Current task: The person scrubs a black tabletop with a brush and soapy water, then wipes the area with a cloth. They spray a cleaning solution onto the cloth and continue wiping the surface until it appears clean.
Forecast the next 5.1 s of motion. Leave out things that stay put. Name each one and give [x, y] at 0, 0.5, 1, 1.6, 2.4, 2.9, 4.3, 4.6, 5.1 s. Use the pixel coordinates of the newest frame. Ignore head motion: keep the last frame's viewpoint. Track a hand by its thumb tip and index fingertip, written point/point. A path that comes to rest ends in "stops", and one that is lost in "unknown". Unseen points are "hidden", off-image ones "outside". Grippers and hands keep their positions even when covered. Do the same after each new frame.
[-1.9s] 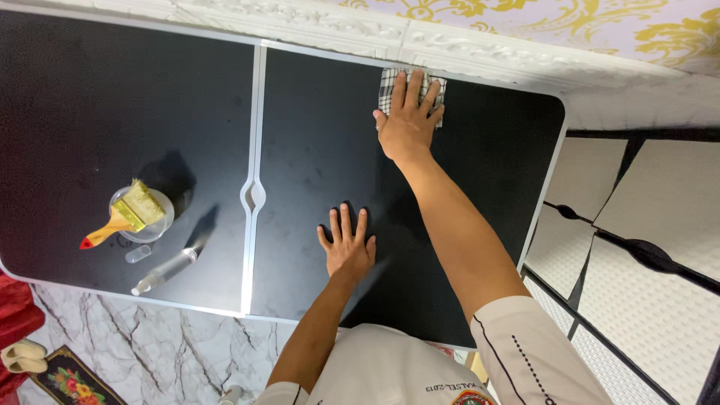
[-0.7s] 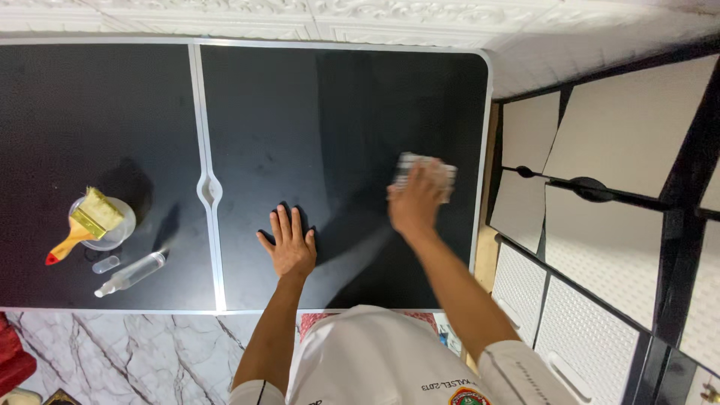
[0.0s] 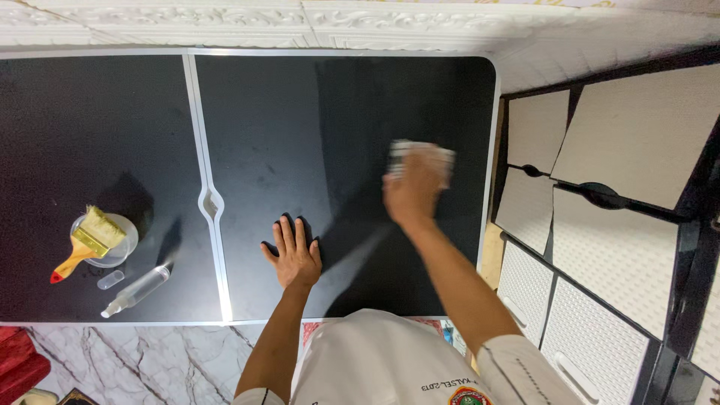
black-and-white checkered cloth: [422, 164] [472, 136] [401, 130] [396, 83] [459, 75] [398, 125] [444, 138] [446, 95] [414, 140]
left hand: [314, 241]/[298, 219] [314, 242]/[297, 221] [313, 245]/[297, 222] [315, 245]/[298, 222] [317, 242]/[300, 219] [312, 243]/[295, 219] [321, 238]/[303, 213] [345, 247]/[327, 215] [418, 185]/[418, 148]
right hand: [389, 177]/[416, 148] [438, 146]/[472, 118] [374, 151]/[393, 114] [361, 99]/[390, 63] [424, 81]/[465, 55] [371, 146]/[390, 107] [428, 165]/[430, 135] [437, 134]/[426, 99] [444, 224]/[479, 199]

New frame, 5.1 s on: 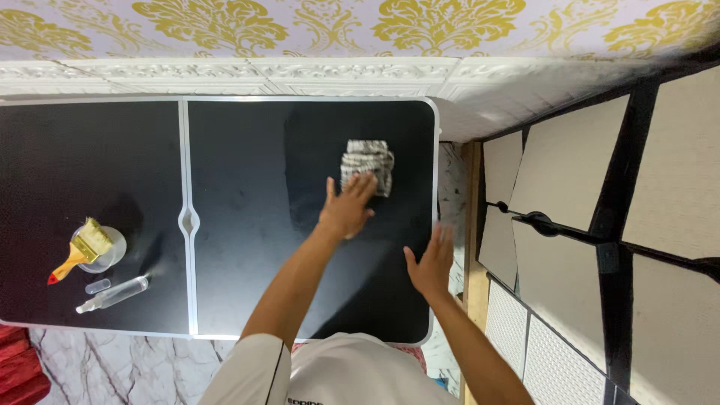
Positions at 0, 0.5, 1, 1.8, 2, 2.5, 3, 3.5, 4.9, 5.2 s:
black-and-white checkered cloth: [368, 169] [335, 222] [350, 157] [406, 170] [408, 211] [406, 152] [364, 117] [438, 126] [314, 165] [316, 140]
left hand: [373, 210]/[373, 176] [354, 263]/[344, 231] [371, 189]/[360, 156] [411, 202]/[415, 167] [413, 238]/[418, 204] [414, 179]/[415, 142] [388, 137]/[364, 102] [446, 149]/[457, 118] [337, 180]/[318, 149] [339, 157]/[318, 126]
right hand: [405, 249]/[437, 224] [407, 254]/[440, 237] [407, 255]/[441, 238] stops

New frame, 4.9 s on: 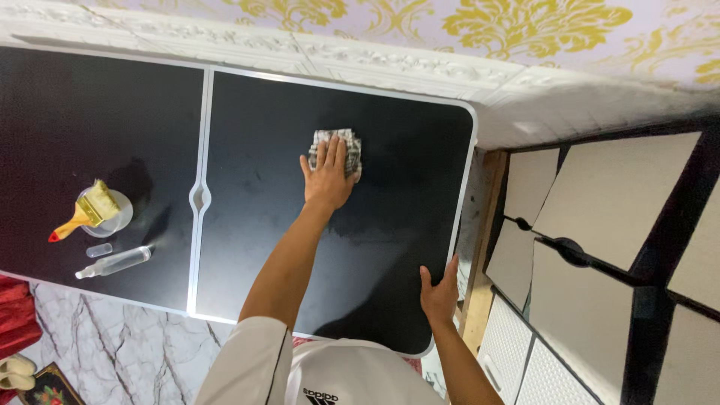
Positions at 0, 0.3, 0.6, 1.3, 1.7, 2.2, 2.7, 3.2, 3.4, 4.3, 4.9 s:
black-and-white checkered cloth: [335, 154] [340, 128] [389, 128] [425, 128] [430, 114] [452, 198] [464, 148] [457, 149] [459, 141] [330, 223] [325, 208]
left hand: [357, 174]/[341, 138] [363, 150]/[344, 113] [411, 153]/[395, 116] [448, 150]/[433, 113] [455, 135]/[438, 100] [469, 223]/[467, 186] [481, 175]/[477, 137] [477, 174]/[470, 137] [477, 168]/[472, 128] [346, 239]/[339, 210] [342, 222]/[335, 192]

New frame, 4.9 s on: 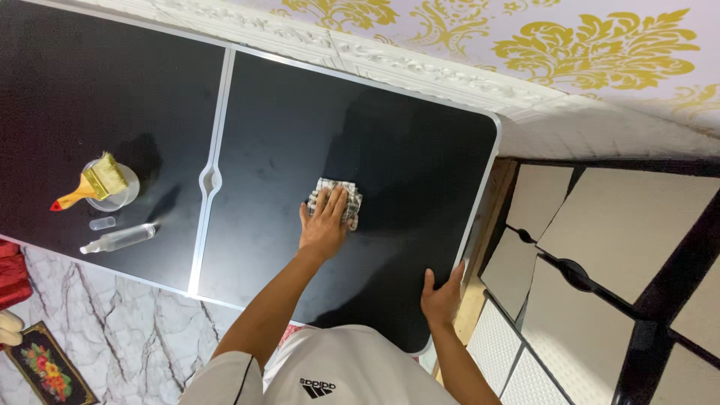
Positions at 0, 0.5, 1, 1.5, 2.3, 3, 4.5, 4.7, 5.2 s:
black-and-white checkered cloth: [334, 204] [352, 111] [361, 105] [391, 129] [393, 116] [458, 213] [395, 195] [391, 186] [369, 144]
left hand: [350, 219]/[346, 188] [370, 127]/[362, 96] [379, 120]/[368, 88] [402, 148]/[397, 111] [402, 137]/[400, 100] [460, 239]/[480, 211] [337, 255]/[315, 223] [317, 275]/[276, 253] [321, 281]/[282, 259]
right hand: [428, 271]/[465, 262] [430, 272]/[467, 262] [429, 272]/[465, 263] [431, 271]/[467, 262] [433, 269]/[468, 261] [433, 272]/[469, 261] [395, 234]/[396, 210] [379, 218]/[372, 192] [357, 171]/[348, 145]

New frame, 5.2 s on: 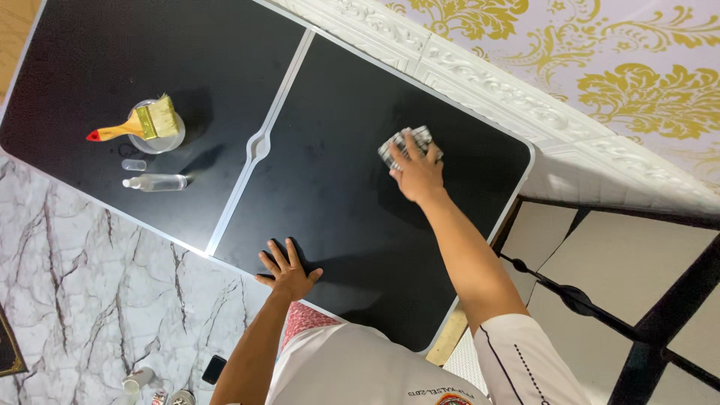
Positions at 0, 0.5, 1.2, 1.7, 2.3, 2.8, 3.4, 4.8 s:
black-and-white checkered cloth: [409, 150] [402, 138] [411, 115] [379, 176] [436, 211] [474, 239] [484, 246] [489, 232]
right hand: [391, 171]/[388, 146] [390, 162]/[384, 138] [400, 137]/[394, 111] [375, 200]/[367, 177] [409, 227]/[424, 201] [448, 246]/[466, 227] [460, 259]/[474, 237] [461, 245]/[476, 222]

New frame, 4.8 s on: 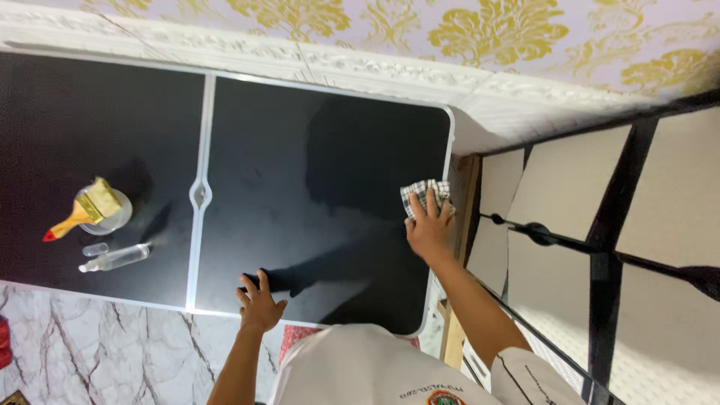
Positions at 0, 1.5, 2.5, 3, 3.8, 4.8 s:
black-and-white checkered cloth: [426, 199] [330, 116] [411, 195] [388, 185] [409, 139] [437, 125]
left hand: [285, 301]/[259, 270] [301, 301]/[256, 278] [299, 302]/[257, 275] [298, 305]/[258, 276] [300, 315]/[254, 277] [303, 312]/[254, 278]
right hand: [407, 220]/[411, 195] [321, 141]/[318, 126] [394, 212]/[400, 196] [378, 208]/[379, 189] [393, 162]/[390, 140] [419, 140]/[429, 116]

